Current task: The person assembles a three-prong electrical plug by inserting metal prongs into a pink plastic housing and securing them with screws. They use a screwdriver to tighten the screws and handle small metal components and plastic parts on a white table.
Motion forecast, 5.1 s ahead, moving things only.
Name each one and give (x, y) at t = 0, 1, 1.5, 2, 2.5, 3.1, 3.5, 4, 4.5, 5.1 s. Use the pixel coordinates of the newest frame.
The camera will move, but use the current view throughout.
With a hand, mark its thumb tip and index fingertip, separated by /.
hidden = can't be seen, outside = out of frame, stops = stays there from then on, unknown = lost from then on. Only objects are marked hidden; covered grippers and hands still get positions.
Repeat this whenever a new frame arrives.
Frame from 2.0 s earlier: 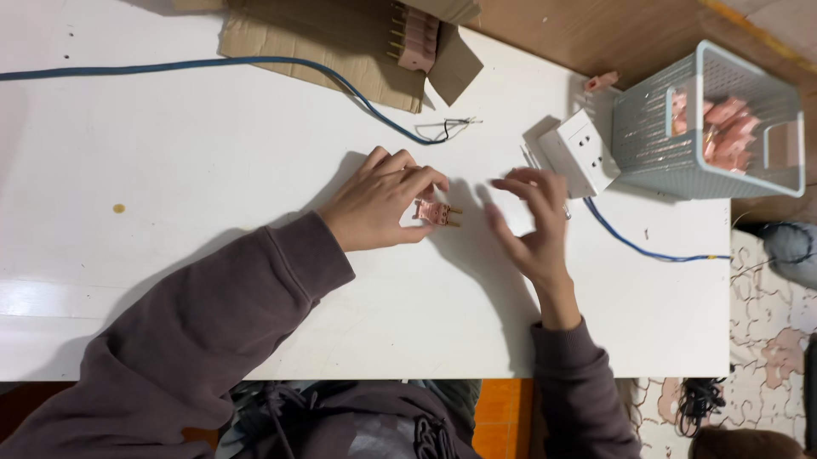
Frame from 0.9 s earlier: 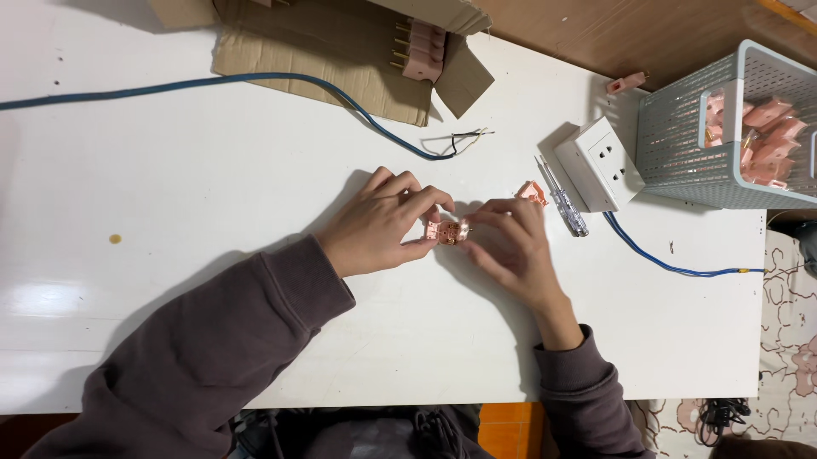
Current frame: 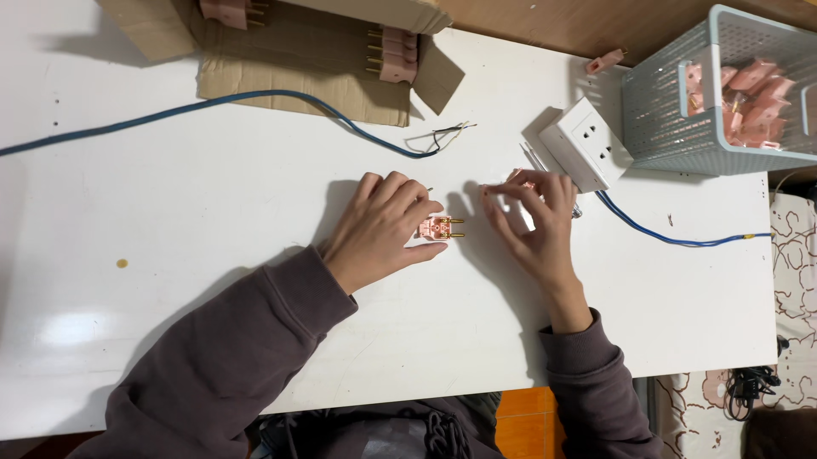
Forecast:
left hand: (444, 242)/(437, 210) (442, 234)/(425, 228) (440, 231)/(424, 227) (440, 234)/(426, 228) (438, 237)/(429, 225) (439, 237)/(425, 230) (437, 237)/(429, 225) (435, 236)/(425, 229) (434, 236)/(421, 231) (432, 235)/(418, 231)
right hand: (485, 204)/(489, 187) (443, 221)/(449, 217) (443, 221)/(446, 215) (439, 222)/(449, 212) (440, 221)/(447, 215) (437, 220)/(449, 216) (441, 232)/(451, 222) (440, 236)/(448, 222) (437, 239)/(446, 226) (445, 237)/(447, 228)

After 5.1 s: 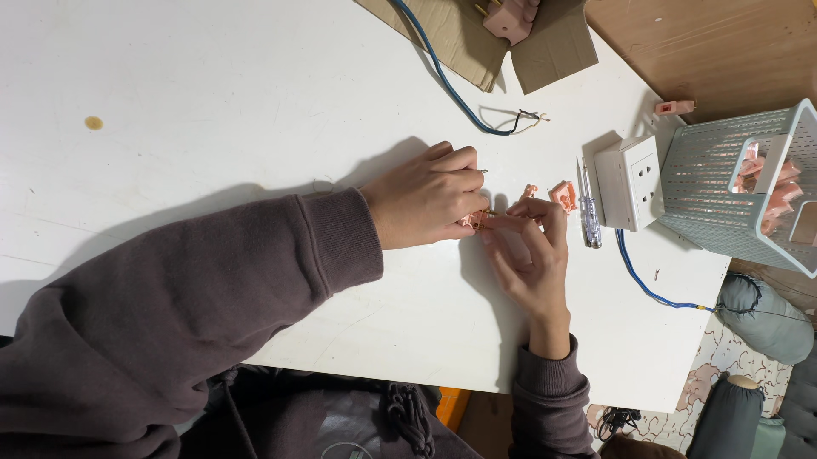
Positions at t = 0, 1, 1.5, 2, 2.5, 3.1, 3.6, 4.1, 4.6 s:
brass prong: hidden (488, 227) (487, 227) (486, 226) (487, 225) (497, 222) (508, 227) (522, 236) (557, 237)
left hand: (470, 223)/(460, 214) (474, 226)/(473, 211) (472, 224)/(474, 208) (471, 223)/(466, 208) (472, 221)/(465, 209) (470, 225)/(474, 199) (507, 226)/(494, 222) (515, 235)/(501, 238) (533, 203)/(530, 202)
right hand: (485, 230)/(491, 221) (485, 233)/(499, 220) (487, 227)/(494, 219) (483, 229)/(495, 217) (485, 224)/(494, 220) (498, 222)/(505, 221) (512, 237)/(514, 231) (517, 241)/(523, 233) (555, 240)/(563, 238)

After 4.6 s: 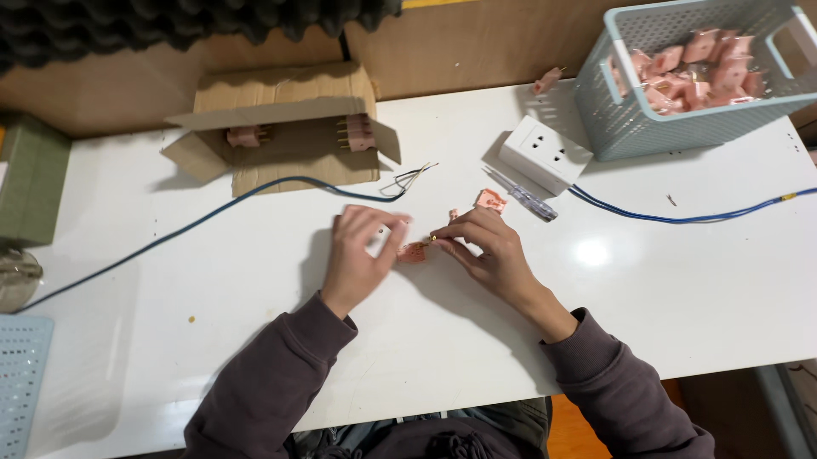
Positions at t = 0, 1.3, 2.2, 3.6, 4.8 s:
brass prong: (433, 237) (433, 215) (423, 248) (433, 251) (419, 265)
dark blue cable with stripped ends: (272, 184) (195, 241) (198, 218) (212, 215) (212, 215)
left hand: (404, 227)/(408, 227) (397, 243)/(396, 236) (389, 234)/(395, 219) (406, 267)/(417, 261) (405, 270)/(416, 268)
right hand: (435, 240)/(436, 236) (431, 220)/(431, 214) (426, 249)/(422, 244) (433, 254)/(432, 249) (424, 263)/(421, 260)

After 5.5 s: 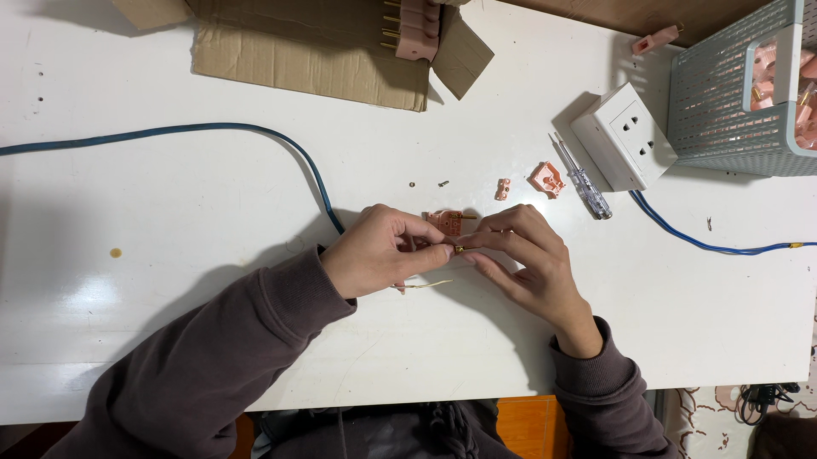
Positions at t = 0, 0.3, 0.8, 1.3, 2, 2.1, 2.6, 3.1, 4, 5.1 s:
left hand: (450, 255)/(451, 258) (451, 256)/(452, 259) (450, 256)/(451, 260) (447, 254)/(448, 261) (444, 255)/(446, 260) (446, 255)/(449, 260) (452, 259)/(453, 249) (450, 248)/(452, 240) stops
right hand: (464, 253)/(465, 245) (462, 257)/(467, 241) (460, 255)/(463, 248) (458, 261)/(462, 240) (464, 253)/(461, 246) (466, 250)/(461, 245) (455, 247)/(452, 243) (465, 244)/(461, 241) (476, 240)/(476, 230) (465, 245)/(464, 236)

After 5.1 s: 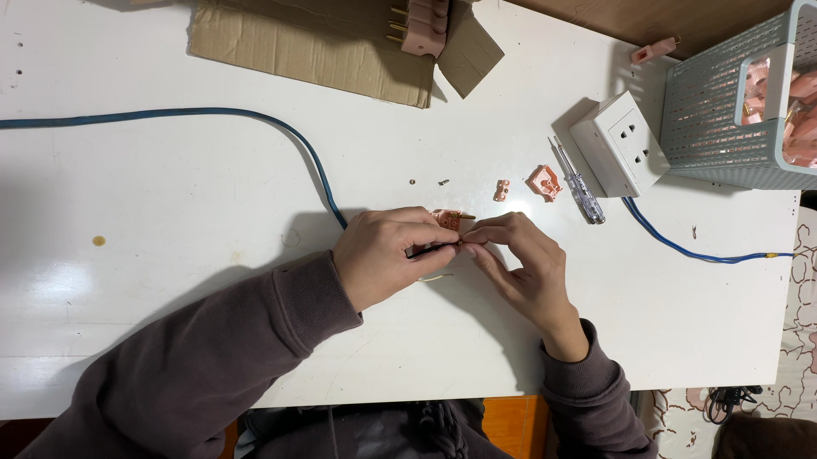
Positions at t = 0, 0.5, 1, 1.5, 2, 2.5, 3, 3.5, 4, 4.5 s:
brass prong: (462, 242) (462, 242) (462, 245) (460, 244) (463, 245) (458, 247) (459, 233) (460, 218) (454, 220) (455, 230)
dark blue cable with stripped ends: (179, 111) (174, 112) (174, 112) (172, 111) (172, 111) (171, 111) (178, 112) (191, 104) (188, 99) (196, 101)
left hand: (453, 243)/(457, 240) (451, 243)/(455, 241) (450, 245)/(454, 247) (451, 245)/(454, 246) (449, 249)/(453, 246) (449, 248)/(449, 248) (442, 253)/(444, 257) (441, 225)/(443, 222) (442, 225)/(443, 218) (446, 235)/(450, 225)
right hand: (467, 245)/(466, 236) (471, 246)/(469, 241) (467, 250)/(468, 238) (466, 244)/(465, 238) (466, 249)/(468, 237) (466, 245)/(464, 241) (456, 241)/(460, 238) (489, 216)/(497, 203) (464, 224)/(459, 211) (463, 229)/(460, 222)

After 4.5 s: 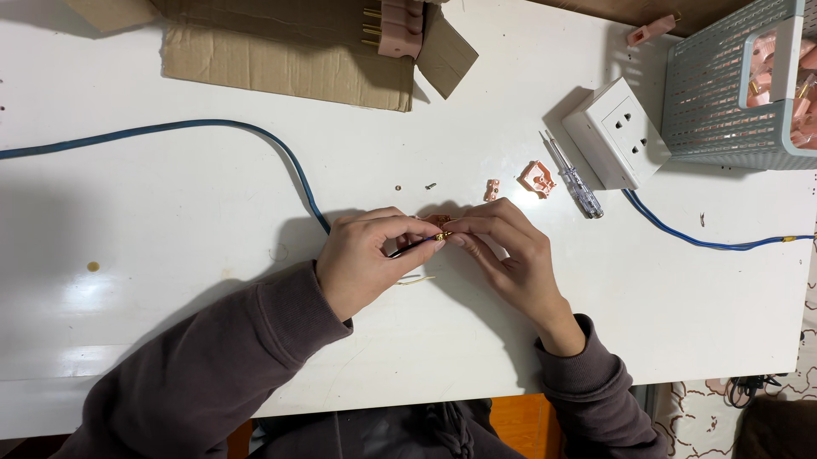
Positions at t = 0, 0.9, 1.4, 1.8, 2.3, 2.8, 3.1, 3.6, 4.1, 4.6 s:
brass prong: (443, 236) (441, 236) (431, 216) (441, 240) (447, 242) (441, 240) (447, 242) (448, 242) (445, 197) hidden
brass prong: (451, 221) (451, 221) (455, 221) (454, 223) (451, 225) (456, 224) (465, 219) (469, 228) (455, 245) (451, 246)
dark blue cable with stripped ends: (170, 125) (155, 127) (165, 123) (177, 126) (174, 127) (167, 126) (170, 126) (176, 125) (178, 109) (182, 111)
left hand: (435, 240)/(438, 230) (429, 237)/(429, 241) (423, 228)/(426, 206) (440, 251)/(434, 182) (429, 250)/(443, 195) (428, 253)/(440, 201) (428, 279)/(438, 213) (412, 279)/(408, 275) (425, 244)/(416, 243) (441, 245)/(449, 221)
right hand: (451, 235)/(447, 228) (448, 238)/(449, 222) (459, 225)/(460, 203) (462, 222)/(462, 218) (461, 224)/(462, 221) (468, 223)/(466, 219) (478, 218)/(477, 214) (483, 225)/(481, 222) (468, 243)/(467, 238) (466, 246)/(462, 243)

